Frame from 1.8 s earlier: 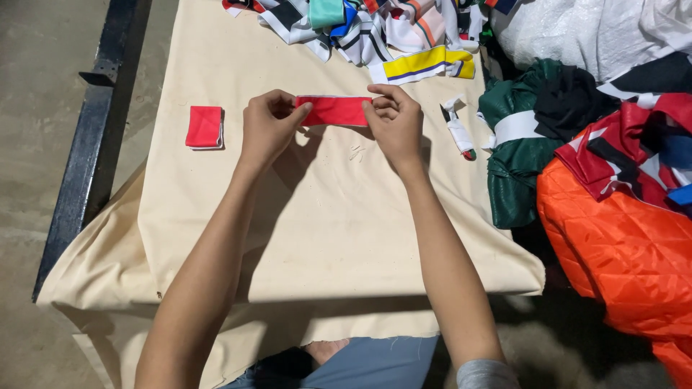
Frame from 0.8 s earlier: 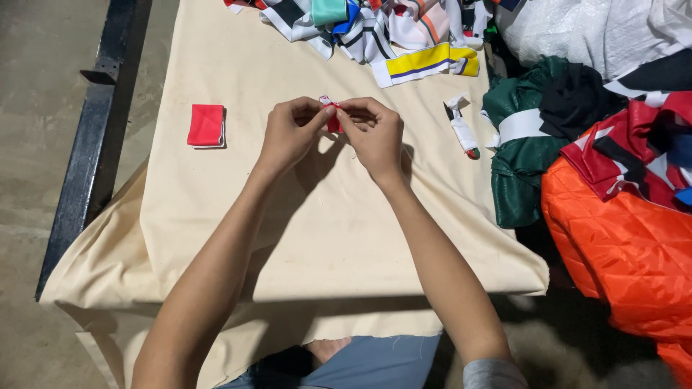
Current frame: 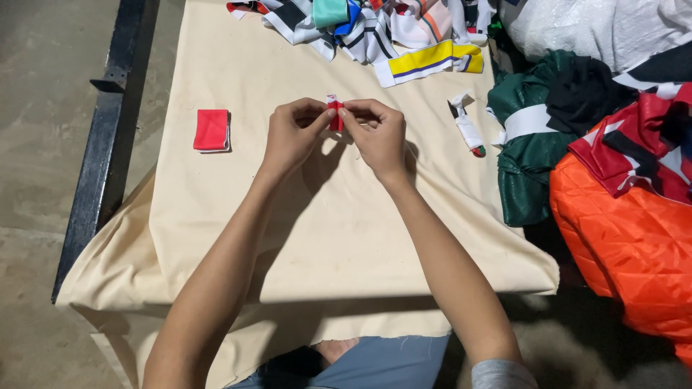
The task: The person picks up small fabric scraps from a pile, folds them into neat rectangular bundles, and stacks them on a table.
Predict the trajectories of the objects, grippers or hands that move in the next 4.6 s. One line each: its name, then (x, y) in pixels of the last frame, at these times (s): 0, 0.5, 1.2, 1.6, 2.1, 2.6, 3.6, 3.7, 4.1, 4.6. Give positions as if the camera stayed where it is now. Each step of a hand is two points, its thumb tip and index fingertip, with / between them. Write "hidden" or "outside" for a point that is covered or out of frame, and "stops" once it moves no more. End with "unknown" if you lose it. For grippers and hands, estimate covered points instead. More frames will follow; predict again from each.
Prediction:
red fabric strip: (335, 116) (334, 115) (335, 106) (330, 117) (332, 118) (306, 110) (200, 130) stops
left hand: (336, 112)/(334, 110) (339, 112)/(336, 111) (318, 100)/(319, 98) (319, 116)/(316, 98) (315, 124)/(317, 109) (298, 122)/(290, 112) (199, 147)/(186, 142) (197, 146)/(182, 138) (196, 140)/(186, 134) (197, 138)/(186, 133)
right hand: (338, 110)/(343, 102) (338, 110)/(337, 102) (342, 107)/(340, 110) (345, 124)/(348, 113) (346, 120)/(349, 112) (320, 109)/(323, 100) (205, 111)/(201, 106) (207, 113)/(204, 108) (219, 114)/(223, 112) (221, 128)/(222, 126)

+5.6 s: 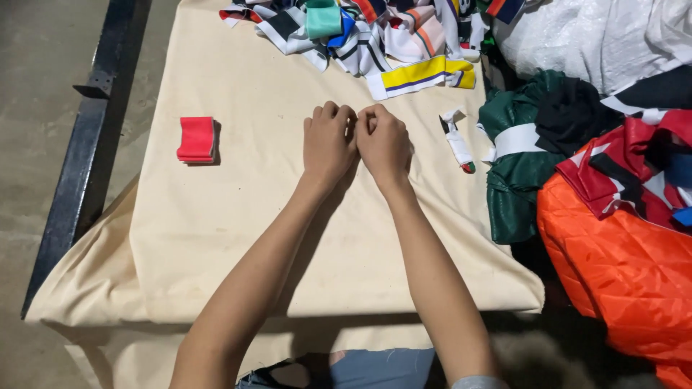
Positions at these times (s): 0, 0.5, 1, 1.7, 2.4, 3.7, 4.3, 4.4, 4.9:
white fabric strip with black stripe: (361, 50) (361, 50) (353, 87) (344, 147) (342, 151) (335, 154) stops
left hand: (358, 127)/(352, 123) (353, 82)/(341, 48) (353, 131)/(352, 122) (342, 149)/(336, 149) (343, 155)/(341, 136) (319, 146)/(327, 132) (320, 138)/(329, 132) (322, 137)/(331, 130) (323, 141)/(326, 109)
right hand: (365, 116)/(361, 120) (375, 129)/(369, 131) (369, 107)/(367, 122) (358, 112)/(361, 117) (349, 129)/(354, 93) (343, 132)/(341, 122) (348, 129)/(346, 122) (348, 131)/(347, 124) (341, 124)/(334, 116)

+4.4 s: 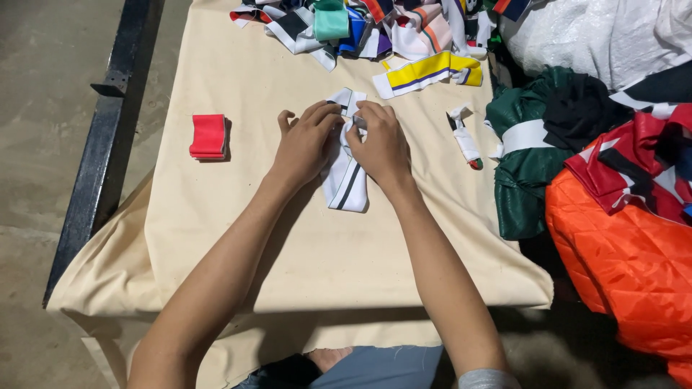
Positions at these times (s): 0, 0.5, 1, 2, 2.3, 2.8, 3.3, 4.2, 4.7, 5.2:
white fabric strip with black stripe: (343, 149) (342, 153) (339, 153) (339, 155) (340, 156) (338, 157) (338, 157) (332, 147) (327, 143) (330, 137)
left hand: (330, 131)/(340, 124) (332, 135)/(336, 103) (330, 109)/(332, 106) (330, 112)/(337, 106) (334, 111)/(339, 105) (335, 111)/(341, 104) (332, 110)/(339, 104) (307, 95)/(312, 89) (287, 90)/(294, 86) (273, 92)/(281, 89)
right hand: (357, 124)/(355, 118) (350, 117)/(344, 109) (344, 116)/(343, 110) (343, 110)/(347, 110) (338, 113)/(345, 111) (340, 111)/(345, 107) (345, 107)/(347, 104) (336, 118)/(345, 110) (326, 138)/(336, 114) (339, 129)/(342, 110)

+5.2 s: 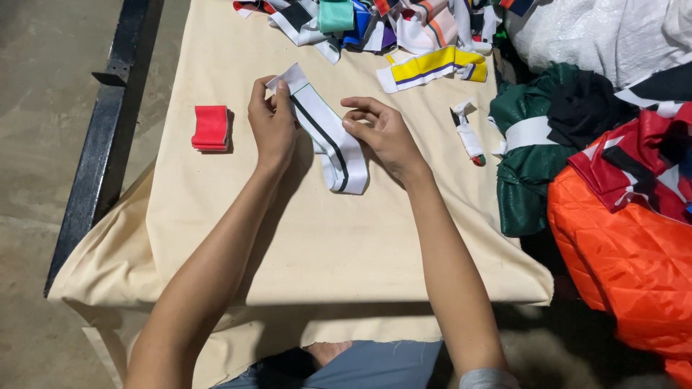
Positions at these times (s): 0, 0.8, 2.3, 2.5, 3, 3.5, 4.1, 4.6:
white fabric strip with black stripe: (332, 132) (320, 137) (345, 125) (344, 125) (339, 124) (342, 125) (347, 122) (352, 125)
left hand: (275, 86)/(283, 82) (273, 86)/(279, 82) (262, 89)/(266, 85) (266, 90)/(270, 87) (262, 89)/(267, 86) (301, 91)/(305, 88) (359, 122)/(361, 114) (360, 130)/(363, 116)
right hand: (342, 123)/(345, 105) (341, 168)/(330, 159) (410, 158)/(419, 161) (411, 150)/(418, 144) (417, 140)/(418, 139) (388, 116)/(389, 115) (368, 112)/(367, 111) (369, 110)/(370, 116)

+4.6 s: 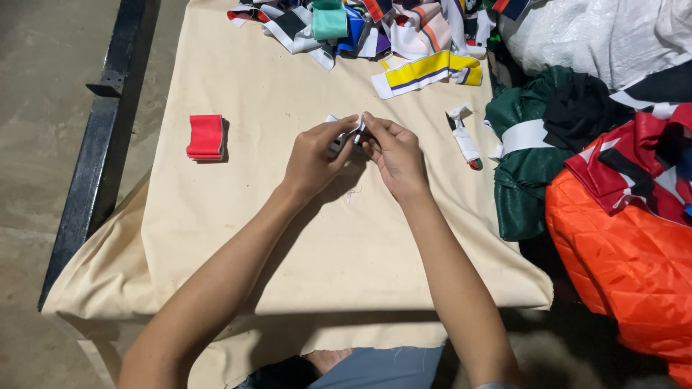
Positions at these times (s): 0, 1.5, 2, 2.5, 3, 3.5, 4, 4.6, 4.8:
white fabric strip with black stripe: (347, 132) (360, 134) (368, 128) (349, 118) (337, 117) (334, 126) (339, 111) stops
left hand: (355, 137)/(358, 123) (352, 130)/(360, 106) (355, 143)/(360, 129) (318, 125)/(319, 115) (320, 121)/(319, 111) (324, 122)/(329, 115) (313, 112)/(312, 105) stops
right hand: (364, 116)/(366, 122) (381, 112)/(380, 110) (405, 92)/(406, 93) (386, 114)/(386, 111) (367, 126)/(377, 105) (352, 125)/(357, 100) (371, 115)/(378, 107) (379, 115)/(379, 107) (378, 118)/(380, 111)

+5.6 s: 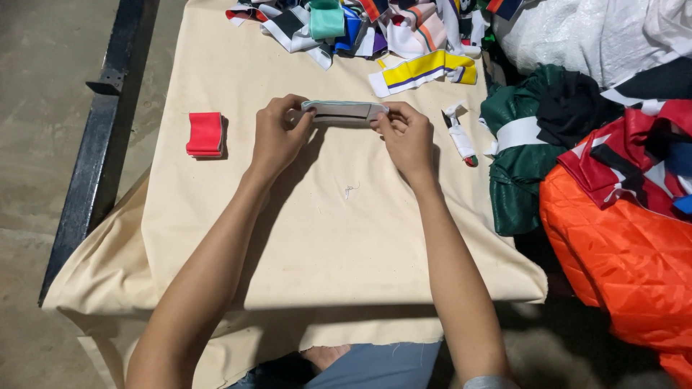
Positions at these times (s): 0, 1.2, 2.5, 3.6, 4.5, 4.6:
left hand: (311, 114)/(309, 105) (319, 109)/(314, 107) (347, 122)/(343, 121) (339, 127)/(338, 112) (326, 130)/(324, 121) (326, 129)/(325, 120)
right hand: (379, 116)/(377, 106) (377, 115)/(377, 111) (345, 126)/(349, 119) (352, 128)/(353, 119) (359, 134)/(356, 124) (359, 132)/(356, 124)

